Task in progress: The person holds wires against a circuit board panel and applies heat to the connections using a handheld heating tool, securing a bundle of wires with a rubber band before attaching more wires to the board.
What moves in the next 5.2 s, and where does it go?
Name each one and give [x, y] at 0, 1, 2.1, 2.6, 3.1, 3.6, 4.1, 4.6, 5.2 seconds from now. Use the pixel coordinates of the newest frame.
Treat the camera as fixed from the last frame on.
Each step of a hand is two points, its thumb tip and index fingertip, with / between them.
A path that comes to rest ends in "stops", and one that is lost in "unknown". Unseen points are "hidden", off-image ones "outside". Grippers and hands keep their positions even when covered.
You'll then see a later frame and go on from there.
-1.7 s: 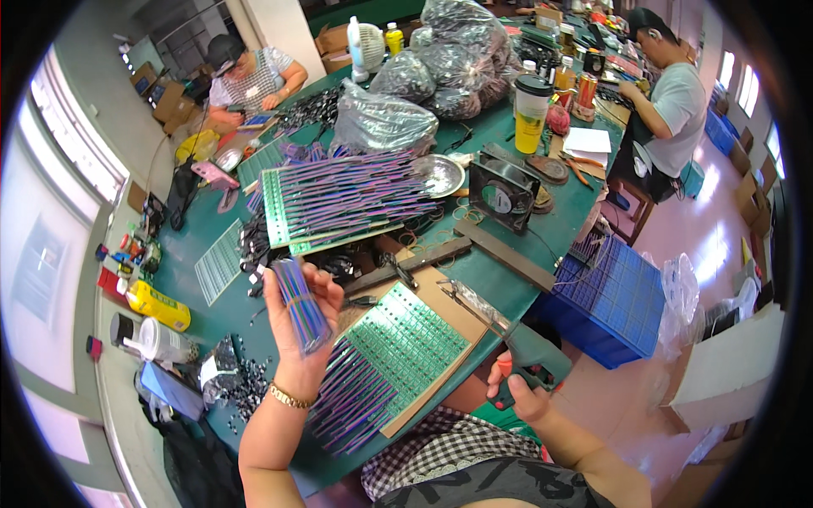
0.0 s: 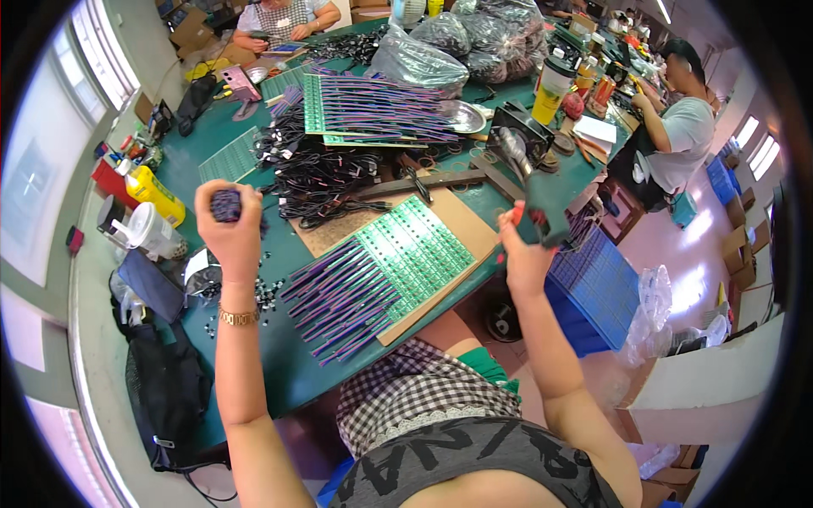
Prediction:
green soldering gun: [542, 203] [544, 268] [509, 319] [492, 376] [479, 381] [486, 387] [491, 383] [499, 392] [506, 381]
large bundle of purple and blue wires: [226, 206] [279, 245] stops
small bunch of purple and blue wires: hidden [251, 229] [380, 323] [401, 334] [403, 337] stops
left hand: [247, 186]/[237, 191] [259, 232]/[251, 225] [371, 317]/[387, 297] [385, 326]/[391, 307] stops
right hand: [504, 222]/[517, 204] [524, 297]/[523, 275] [493, 351]/[487, 331] [480, 393]/[474, 376] [475, 404]/[465, 381] [478, 406]/[469, 391] [478, 401]/[470, 385] [489, 395]/[478, 385] [482, 400]/[478, 390]

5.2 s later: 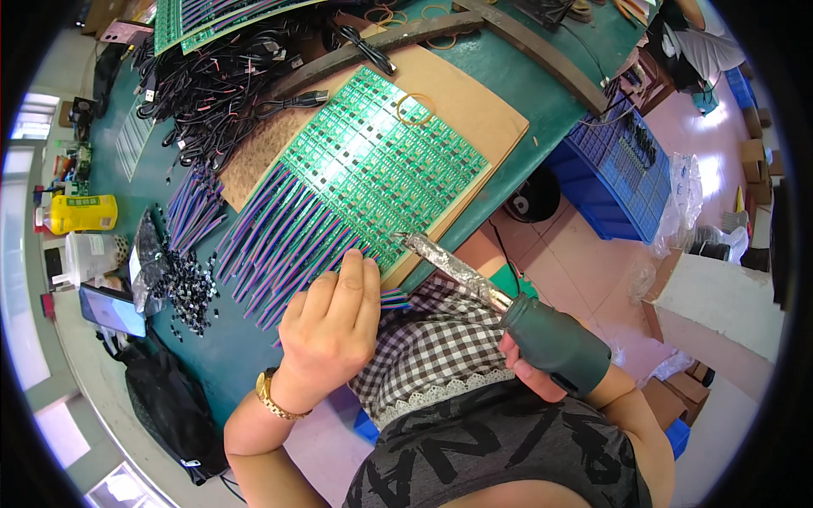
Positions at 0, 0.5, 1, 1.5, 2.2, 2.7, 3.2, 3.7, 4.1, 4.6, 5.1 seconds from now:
green soldering gun: [539, 334] [537, 310] [532, 314] [526, 317] [511, 346] [512, 346] [512, 342] [521, 348] [528, 346] stops
small bunch of purple and blue wires: [394, 300] [384, 344] [364, 327] [352, 316] [368, 333] [372, 334] [376, 334] stops
left hand: [363, 289]/[364, 262] [367, 311]/[362, 273] [341, 303]/[368, 263] [344, 282]/[351, 264] [356, 292]/[369, 273] [360, 291]/[372, 275] [362, 289]/[372, 272] [371, 299]/[371, 270] [371, 299]/[371, 270] [359, 296]/[372, 273] [361, 298]/[372, 274]
right hand: [507, 361]/[502, 347] [509, 344]/[504, 323] [512, 340]/[507, 329] [508, 353]/[506, 313] [495, 374]/[489, 338] [497, 389]/[483, 351] [504, 378]/[491, 349] [509, 377]/[499, 351] [505, 371]/[502, 347] [510, 376]/[502, 352] [511, 375]/[504, 358]

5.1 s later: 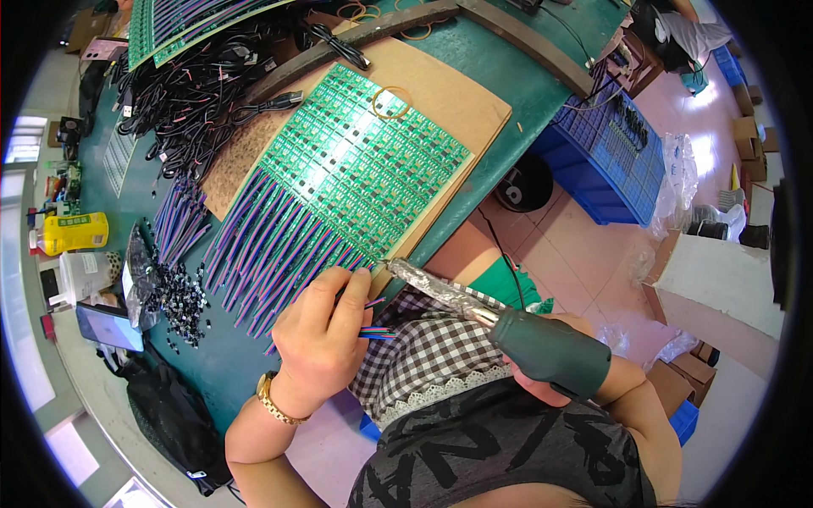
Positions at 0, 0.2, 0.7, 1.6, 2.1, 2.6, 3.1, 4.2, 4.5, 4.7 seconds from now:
green soldering gun: [532, 344] [546, 338] [541, 312] [532, 334] [533, 327] [530, 316] [528, 315] [529, 313] [532, 310] [537, 312]
small bunch of purple and blue wires: [373, 333] [373, 331] [372, 328] [388, 282] [363, 268] [381, 272] [372, 272] [303, 247] [320, 252] [355, 282]
left hand: [352, 300]/[362, 275] [360, 306]/[362, 273] [351, 306]/[360, 273] [365, 279]/[377, 240] [351, 271]/[363, 228] [366, 278]/[388, 244] [353, 277]/[369, 234] [327, 241]/[330, 239] [338, 254]/[341, 232] [355, 271]/[373, 248]
right hand: [513, 372]/[504, 355] [515, 359]/[510, 348] [509, 342]/[505, 321] [512, 353]/[508, 335] [511, 347]/[507, 331] [514, 344]/[514, 320] [514, 348]/[514, 305] [516, 339]/[512, 316] [518, 340]/[517, 309] [518, 345]/[520, 302]

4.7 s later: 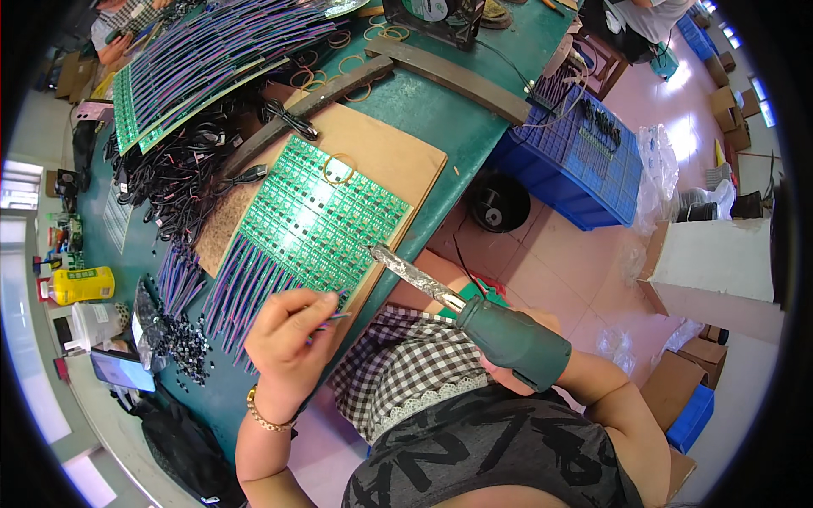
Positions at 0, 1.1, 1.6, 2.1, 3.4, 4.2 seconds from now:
green soldering gun: [497, 333] [487, 351] [490, 352] [500, 353] [519, 349] [508, 333]
small bunch of purple and blue wires: [324, 324] [341, 329] [342, 327] [342, 326] [352, 335] [311, 308]
left hand: [326, 314]/[334, 295] [341, 312]/[340, 293] [342, 313]/[342, 294] [342, 314]/[343, 293] [341, 319]/[347, 296] [319, 292]/[313, 287]
right hand: [483, 364]/[477, 326] [480, 377]/[469, 361] [484, 379]/[472, 358] [489, 363]/[477, 354] [493, 367]/[488, 353] [478, 370]/[476, 347]

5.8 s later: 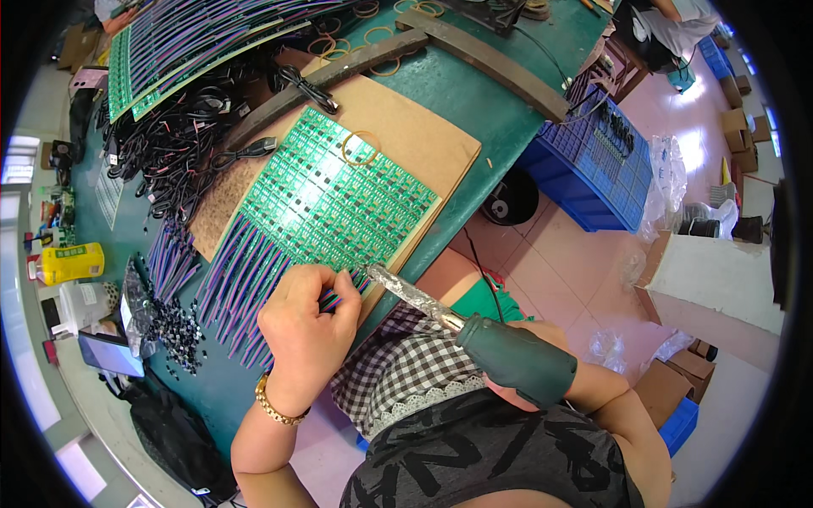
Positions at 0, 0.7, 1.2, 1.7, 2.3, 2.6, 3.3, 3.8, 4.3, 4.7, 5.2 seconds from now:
green soldering gun: [499, 352] [505, 355] [504, 356] [496, 360] [499, 350] [501, 352] [502, 350] [524, 336] [523, 350] [518, 353] [516, 355]
small bunch of purple and blue wires: [330, 301] [332, 301] [332, 300] [332, 300] [332, 301] [331, 302] [332, 302] [332, 301] [361, 320] stops
right hand: [486, 380]/[484, 372] [491, 383]/[482, 354] [491, 376]/[483, 352] [483, 387]/[490, 355] [491, 390]/[486, 374] [491, 385]/[484, 365] [495, 364]/[488, 348] [497, 357]/[494, 350] [498, 371]/[494, 351] [502, 387]/[488, 360] [501, 387]/[489, 359]

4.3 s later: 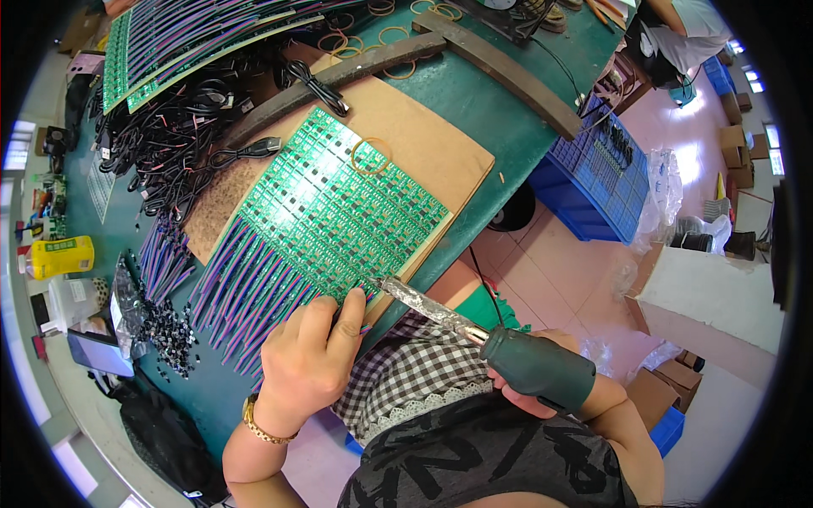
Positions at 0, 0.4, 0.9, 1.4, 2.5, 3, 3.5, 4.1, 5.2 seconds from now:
right hand: [497, 382]/[493, 362] [501, 398]/[487, 371] [499, 398]/[488, 370] [503, 397]/[495, 364] [498, 387]/[496, 366] [495, 389]/[495, 361] [498, 387]/[493, 365] stops

